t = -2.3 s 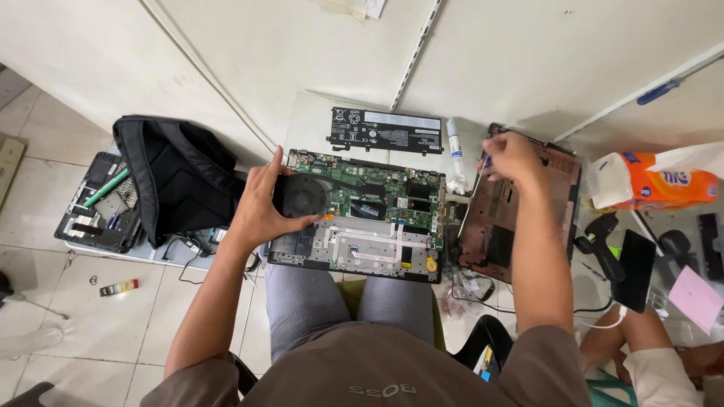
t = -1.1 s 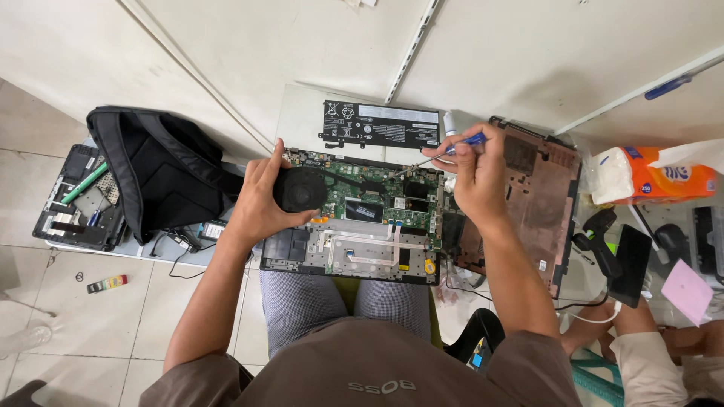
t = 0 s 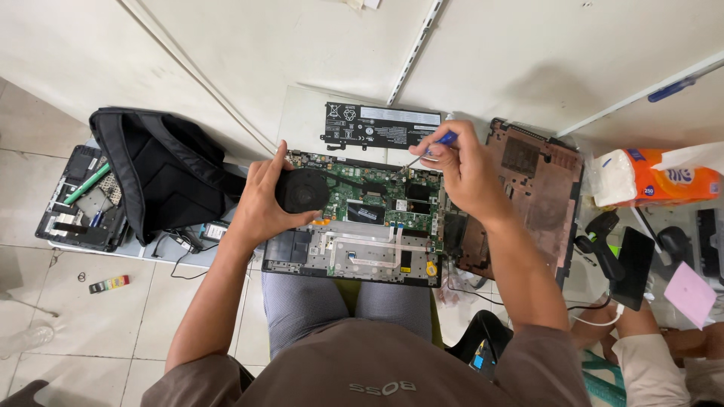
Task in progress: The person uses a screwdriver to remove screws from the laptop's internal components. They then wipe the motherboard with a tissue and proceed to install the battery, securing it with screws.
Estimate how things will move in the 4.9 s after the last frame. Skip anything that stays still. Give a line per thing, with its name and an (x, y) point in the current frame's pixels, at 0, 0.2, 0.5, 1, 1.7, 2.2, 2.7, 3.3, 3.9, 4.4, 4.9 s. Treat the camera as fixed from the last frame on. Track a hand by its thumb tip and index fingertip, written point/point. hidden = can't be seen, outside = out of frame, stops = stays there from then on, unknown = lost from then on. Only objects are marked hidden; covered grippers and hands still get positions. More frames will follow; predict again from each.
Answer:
blue-handled screwdriver: (428, 151) (423, 150) (416, 161) (417, 158) (421, 156) (416, 160) (417, 155) (401, 168) (393, 171) (381, 168) (383, 166)
left hand: (316, 214)/(281, 142) (315, 216)/(279, 140) (315, 217)/(281, 141) (317, 222)/(292, 148) (305, 206)/(279, 167) (306, 208)/(280, 168) (305, 207)/(279, 166) (304, 205)/(278, 165) (305, 207)/(280, 168) (351, 200)/(339, 165) (386, 178)/(377, 174)
right hand: (434, 144)/(433, 135) (426, 139)/(429, 136) (413, 142)/(433, 149) (423, 159)/(430, 150) (424, 160)/(431, 153) (418, 150)/(440, 151) (420, 152)/(423, 142) (402, 169)/(403, 166) (400, 168)/(406, 163) (383, 173)/(375, 151) (378, 179)/(388, 162)

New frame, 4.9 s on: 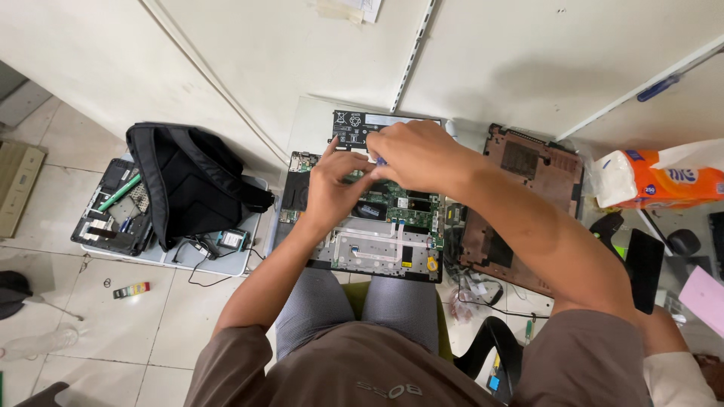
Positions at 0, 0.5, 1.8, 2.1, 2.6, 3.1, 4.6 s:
blue-handled screwdriver: (379, 162) (378, 156) (375, 160) (378, 159) (377, 163) (375, 167) (416, 167)
left hand: (383, 173)/(375, 169) (380, 168)/(374, 165) (384, 167)/(372, 164) (379, 168)/(378, 165) (378, 177)/(380, 166) (365, 176)/(362, 171) (305, 211)/(283, 182)
right hand: (375, 172)/(383, 158) (379, 166)/(384, 156) (375, 166)/(379, 162) (374, 164)/(385, 150) (367, 156)/(395, 152) (378, 171)/(378, 154) (423, 164)/(423, 148)

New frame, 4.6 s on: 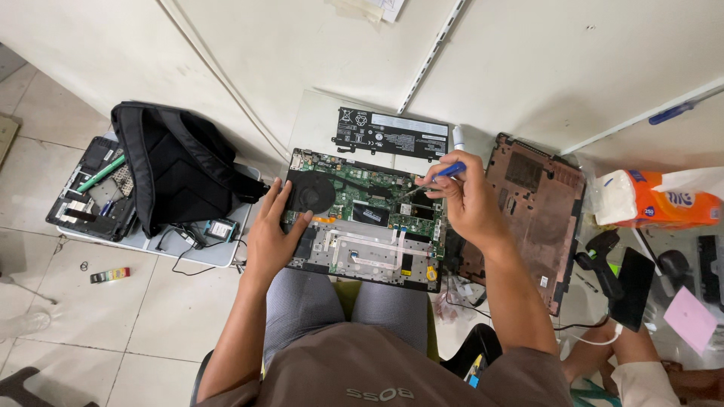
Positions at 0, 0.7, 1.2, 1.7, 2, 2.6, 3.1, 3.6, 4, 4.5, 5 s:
blue-handled screwdriver: (433, 179) (422, 180) (420, 182) (419, 184) (426, 176) (427, 169) (430, 168) (430, 168) (417, 151) (405, 151) (394, 168)
left hand: (311, 214)/(288, 181) (311, 214)/(289, 181) (318, 213)/(295, 183) (424, 199)/(412, 181) (422, 186)/(416, 181) (420, 181)/(419, 179) (420, 187)/(422, 181) (406, 197)/(407, 169) (294, 212)/(280, 192) stops
right hand: (441, 177)/(441, 160) (430, 176)/(422, 160) (407, 167)/(447, 180) (404, 159)/(460, 190) (432, 155)/(450, 174) (434, 161)/(440, 154) (430, 164)/(444, 158) (428, 173)/(431, 163) (430, 150)/(424, 131) (420, 150)/(412, 134) (396, 146)/(420, 157)

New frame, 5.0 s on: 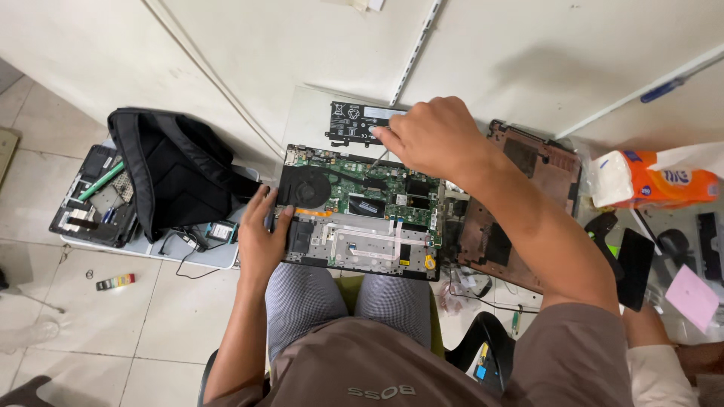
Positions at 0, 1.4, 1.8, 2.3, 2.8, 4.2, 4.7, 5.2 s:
blue-handled screwdriver: (382, 155) (379, 139) (424, 128) (481, 179) (464, 175) stops
opened laptop with exposed motherboard: (358, 213) (358, 213) (358, 213) (358, 213) (357, 212) hidden hidden (352, 261)
left hand: (290, 209)/(277, 190) (378, 152)/(379, 147) (335, 174)/(328, 150) (258, 246)/(249, 271) (305, 252)/(316, 272) unknown
right hand: (383, 133)/(409, 143) (378, 144)/(385, 127) (441, 132)/(446, 120) (475, 174)/(481, 183) (444, 270)/(438, 290) unknown

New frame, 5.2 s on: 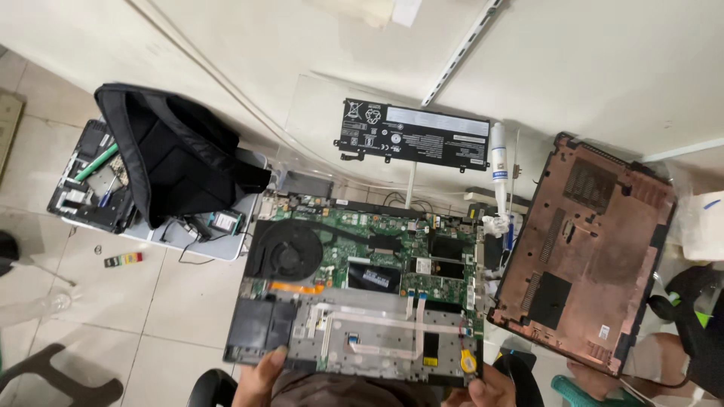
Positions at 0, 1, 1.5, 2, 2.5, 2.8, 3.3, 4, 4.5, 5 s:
opened laptop with exposed motherboard: (362, 283) (365, 283) (381, 324) (363, 289) (347, 272) (350, 265) (357, 263) (354, 264) (355, 269) (359, 288)
crumpled white tissue: (494, 226) (494, 226) (494, 226) (494, 226) (494, 226) (479, 206) (378, 239) (422, 211) (478, 182) (479, 187)
left hand: (281, 348)/(277, 351) (301, 334)/(287, 310) (283, 384)/(246, 348) (292, 346)/(276, 323) (296, 321)/(278, 308) (297, 316)/(283, 290) (302, 316)/(291, 291) (303, 316)/(290, 293) (317, 321)/(306, 307) (309, 341)/(306, 336)

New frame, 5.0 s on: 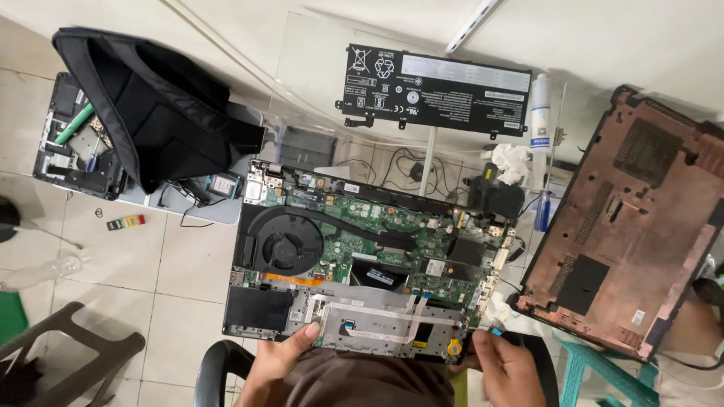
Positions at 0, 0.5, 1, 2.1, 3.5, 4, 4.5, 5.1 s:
opened laptop with exposed motherboard: (368, 266) (370, 311) (362, 265) (381, 244) (378, 254) stops
left hand: (316, 324)/(313, 314) (304, 365)/(324, 353) (308, 326)/(308, 311) (343, 300)/(344, 343) (330, 239)/(330, 217) (324, 256)/(297, 198) (322, 257)/(310, 219) (326, 253)/(314, 221)
right hand: (476, 332)/(473, 358) (525, 371)/(515, 387) (490, 352)/(480, 367) (493, 320)/(495, 347) (382, 239)/(374, 223) (362, 237)/(365, 231) (358, 235)/(353, 231) (529, 197)/(542, 172)

